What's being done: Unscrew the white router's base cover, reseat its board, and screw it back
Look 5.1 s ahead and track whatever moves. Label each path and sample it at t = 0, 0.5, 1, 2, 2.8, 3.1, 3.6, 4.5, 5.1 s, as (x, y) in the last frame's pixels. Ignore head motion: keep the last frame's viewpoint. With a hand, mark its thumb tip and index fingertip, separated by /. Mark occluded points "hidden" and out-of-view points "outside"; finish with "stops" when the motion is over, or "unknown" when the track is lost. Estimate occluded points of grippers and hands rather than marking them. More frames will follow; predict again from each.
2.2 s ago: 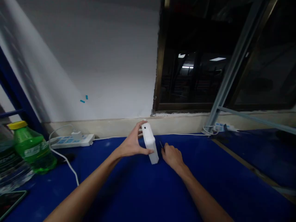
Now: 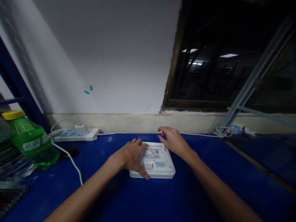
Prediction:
small purple-handled screwdriver: (163, 135) (167, 140) stops
right hand: (160, 135)/(158, 132) (166, 141)/(160, 127) (167, 141)/(162, 129) (165, 140)/(161, 132) (164, 140)/(161, 134) (165, 141)/(161, 134) stops

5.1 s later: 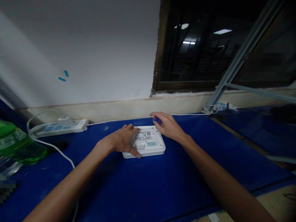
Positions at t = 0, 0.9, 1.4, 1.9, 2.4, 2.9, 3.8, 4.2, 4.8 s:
small purple-handled screwdriver: (157, 121) (157, 124) (158, 121) (159, 122) (164, 117) (160, 122) (155, 120) (159, 121) (155, 120)
left hand: (140, 159)/(141, 130) (139, 158)/(141, 131) (140, 159)/(141, 131) (140, 159)/(140, 130) (150, 139)/(147, 127) (145, 144)/(143, 130) (145, 153)/(142, 130) stops
right hand: (156, 122)/(150, 116) (154, 124)/(148, 115) (155, 123)/(149, 113) (158, 126)/(152, 114) (159, 121)/(160, 107) (158, 127)/(153, 114) (154, 122)/(151, 118) (156, 122)/(149, 113) (153, 121)/(149, 117)

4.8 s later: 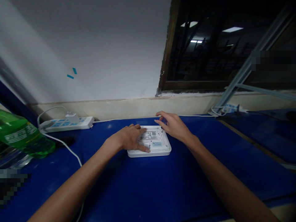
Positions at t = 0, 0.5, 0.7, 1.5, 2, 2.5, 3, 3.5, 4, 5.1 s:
small purple-handled screwdriver: (161, 120) (165, 123) (163, 121) (165, 121) (165, 121) (169, 117) (172, 113) (189, 115) (189, 115) (165, 131)
left hand: (151, 153)/(148, 130) (151, 153)/(148, 130) (151, 153)/(148, 130) (151, 153)/(148, 130) (151, 153)/(147, 129) (150, 153)/(148, 129) (157, 134)/(156, 138) (173, 137)/(174, 139) (177, 135)/(171, 130) (146, 156)/(145, 131)
right hand: (159, 121)/(155, 116) (163, 124)/(155, 113) (163, 123)/(155, 114) (162, 126)/(158, 110) (163, 127)/(158, 112) (166, 123)/(165, 105) (166, 120)/(171, 100) (185, 121)/(187, 106) (185, 121)/(187, 105) (160, 132)/(153, 121)

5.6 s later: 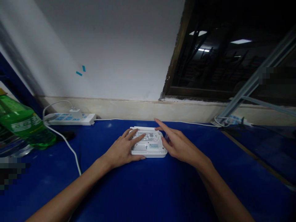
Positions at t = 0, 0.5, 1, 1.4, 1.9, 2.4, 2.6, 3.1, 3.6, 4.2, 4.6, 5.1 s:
right hand: (162, 140)/(156, 119) (163, 138)/(159, 116) (163, 137)/(157, 120) (161, 136)/(156, 130) (162, 137)/(156, 128) (164, 139)/(156, 126) (164, 139)/(156, 127) (162, 139)/(155, 128) (162, 139)/(155, 129) (164, 142)/(155, 126) stops

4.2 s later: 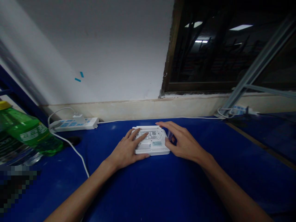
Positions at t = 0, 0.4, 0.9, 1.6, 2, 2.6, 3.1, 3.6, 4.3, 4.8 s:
small purple-handled screwdriver: (170, 135) (169, 134) (169, 134) (170, 134) (170, 134) (170, 134) (167, 132) (168, 134) (177, 124) (184, 122)
right hand: (166, 139)/(156, 124) (165, 137)/(157, 122) (164, 136)/(157, 122) (165, 136)/(158, 120) (166, 136)/(159, 120) (166, 135)/(159, 120) (165, 138)/(162, 122) (164, 140)/(159, 123) (169, 128)/(178, 117) (176, 125)/(181, 114)

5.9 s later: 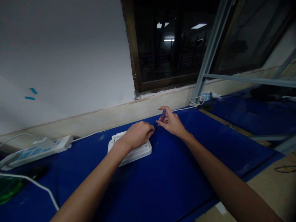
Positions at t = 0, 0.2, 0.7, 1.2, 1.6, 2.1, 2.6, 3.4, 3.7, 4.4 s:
small purple-handled screwdriver: (162, 117) (156, 119) (136, 122) (132, 141) (129, 138) (126, 137) (128, 139) (128, 139) (127, 136) (127, 139)
left hand: (153, 132)/(156, 132) (131, 138)/(136, 135) (123, 145)/(121, 144) (121, 170)/(124, 138) (127, 166)/(129, 137) (128, 168)/(129, 136) stops
right hand: (157, 122)/(159, 110) (150, 123)/(156, 110) (130, 129)/(135, 112) (131, 146)/(128, 135) (129, 141)/(123, 138) (133, 142)/(119, 132) (132, 141)/(120, 130) (128, 145)/(123, 137) (136, 142)/(120, 130) (132, 143)/(120, 136)

